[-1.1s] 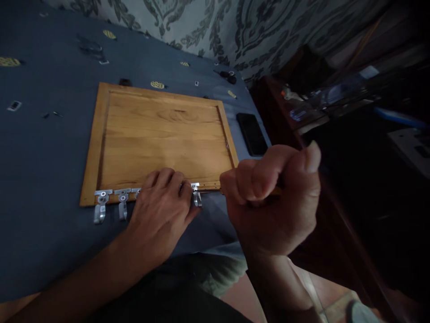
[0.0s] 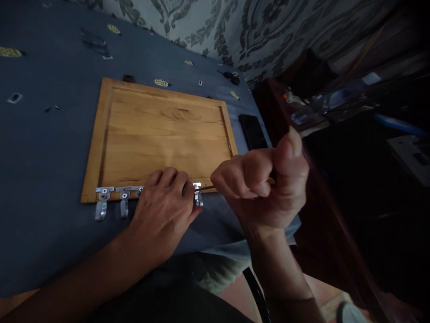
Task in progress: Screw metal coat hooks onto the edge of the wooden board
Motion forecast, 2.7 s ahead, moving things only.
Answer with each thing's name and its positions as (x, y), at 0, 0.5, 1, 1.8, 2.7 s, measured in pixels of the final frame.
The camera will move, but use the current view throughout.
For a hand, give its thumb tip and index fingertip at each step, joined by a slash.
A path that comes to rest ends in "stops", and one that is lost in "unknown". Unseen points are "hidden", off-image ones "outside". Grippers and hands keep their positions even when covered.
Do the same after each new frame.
yellow and black screwdriver: (214, 187) (214, 187) (247, 189) (222, 189) (278, 199)
right hand: (280, 123)/(268, 191) (305, 107)/(264, 195) unknown

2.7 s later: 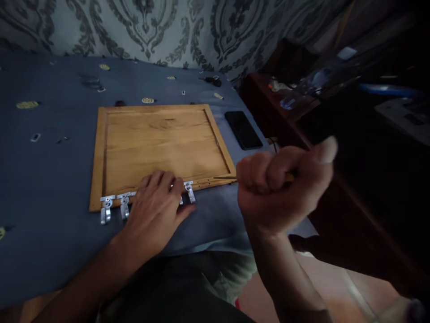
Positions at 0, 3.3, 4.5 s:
yellow and black screwdriver: (236, 179) (283, 153) (240, 141)
left hand: (187, 200)/(181, 189) (59, 148)/(68, 150) (85, 80)/(79, 74)
right hand: (321, 123)/(286, 195) (383, 75)/(346, 140) (258, 111)/(269, 122)

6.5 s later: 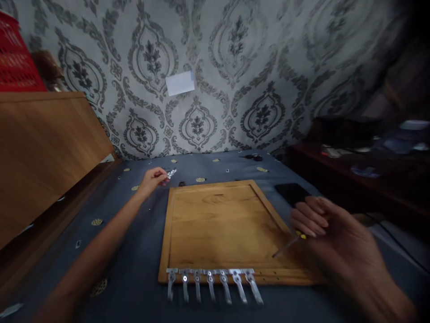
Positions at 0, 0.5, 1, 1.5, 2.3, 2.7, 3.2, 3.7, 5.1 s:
yellow and black screwdriver: (300, 236) outside outside (307, 316) (304, 318) outside outside outside outside
silver metal coat hook: (171, 174) (276, 278) (278, 293) (267, 285) (265, 286) (267, 289) stops
left hand: (172, 174)/(170, 175) (268, 271)/(260, 266) (282, 288)/(275, 281) (260, 268)/(259, 271) (257, 271)/(253, 275) (256, 270)/(251, 277) (262, 271)/(255, 280) (267, 270)/(259, 280) (269, 272)/(259, 279)
right hand: (309, 199)/(329, 218) (296, 298)/(281, 280) (287, 313)/outside (271, 298)/(281, 313) (270, 301)/(280, 317) (273, 306)/(281, 319) (273, 310)/(279, 322) (274, 314)/(272, 322) (278, 316)/(272, 312)

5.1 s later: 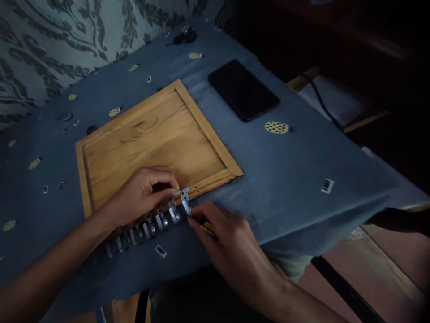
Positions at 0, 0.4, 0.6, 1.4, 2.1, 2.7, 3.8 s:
yellow and black screwdriver: (208, 228) (271, 243) (225, 214) (185, 188) (182, 190) (187, 193) (215, 179)
left hand: (184, 189)/(176, 198) (183, 191)/(174, 203) (181, 191)/(174, 202) (179, 192)/(178, 200) (183, 204)/(179, 201) (187, 209)/(180, 203) (187, 209)/(182, 203)

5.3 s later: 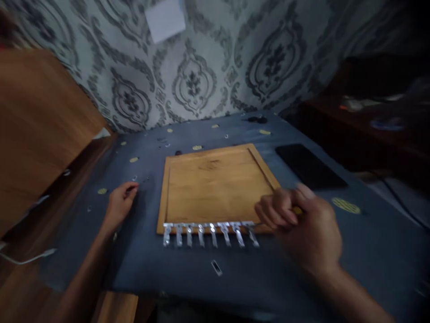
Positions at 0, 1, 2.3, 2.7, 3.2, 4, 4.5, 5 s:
yellow and black screwdriver: (282, 216) (269, 215) (304, 217) (313, 217) (319, 218) (317, 220) (318, 224) (313, 225)
left hand: (134, 187)/(138, 185) (162, 151)/(161, 146) (249, 219)/(246, 219) (258, 223)/(252, 224) (262, 226)/(251, 227) (261, 225)/(253, 226) (248, 244)/(242, 227) (249, 243)/(240, 228)
right hand: (286, 174)/(293, 223) (291, 173)/(284, 219) (324, 181)/(308, 228) (336, 178)/(317, 228) (359, 182)/(318, 228) (355, 180)/(318, 227) (371, 187)/(317, 231) (370, 185)/(317, 232)

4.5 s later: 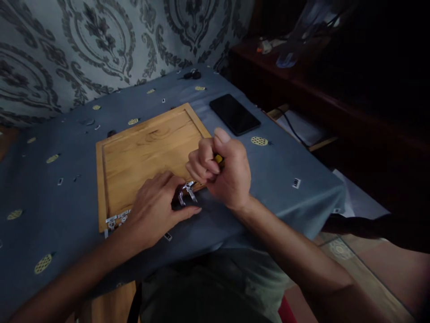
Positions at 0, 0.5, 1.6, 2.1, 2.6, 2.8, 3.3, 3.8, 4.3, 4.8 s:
yellow and black screwdriver: (212, 167) (207, 170) (175, 169) (173, 168) (174, 169) (173, 170) (166, 172) (166, 173) (166, 174) (171, 173)
right hand: (233, 107)/(221, 173) (230, 104)/(220, 174) (174, 88)/(198, 161) (162, 97)/(192, 155) (155, 111)/(194, 160) (158, 103)/(194, 162) (161, 137)/(161, 161) (160, 152)/(166, 148) (158, 166)/(170, 153) (163, 170)/(176, 153)

